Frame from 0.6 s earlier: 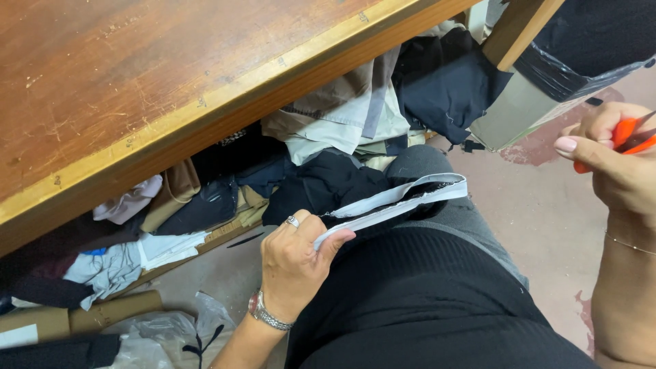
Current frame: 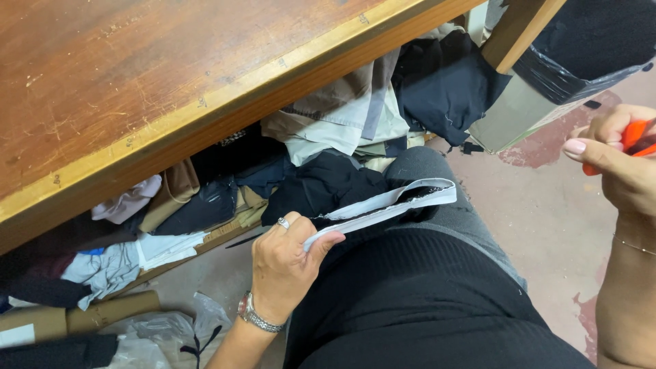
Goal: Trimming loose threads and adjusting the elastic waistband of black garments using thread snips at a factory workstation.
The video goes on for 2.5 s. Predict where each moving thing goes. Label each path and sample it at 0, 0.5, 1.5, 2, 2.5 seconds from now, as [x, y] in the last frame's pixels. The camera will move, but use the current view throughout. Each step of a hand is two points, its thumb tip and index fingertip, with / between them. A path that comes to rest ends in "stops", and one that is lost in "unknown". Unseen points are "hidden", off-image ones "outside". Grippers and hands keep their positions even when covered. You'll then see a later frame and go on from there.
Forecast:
black garment with white elastic waistband: [361, 207] [356, 209] [374, 211] [399, 209] [390, 207]
left hand: [339, 237]/[306, 251] [334, 238]/[301, 252] [349, 247]/[318, 239] [334, 243]/[327, 213] [331, 241]/[320, 214]
right hand: [567, 141]/[614, 154] [569, 143]/[618, 156] [555, 166]/[584, 169] unknown

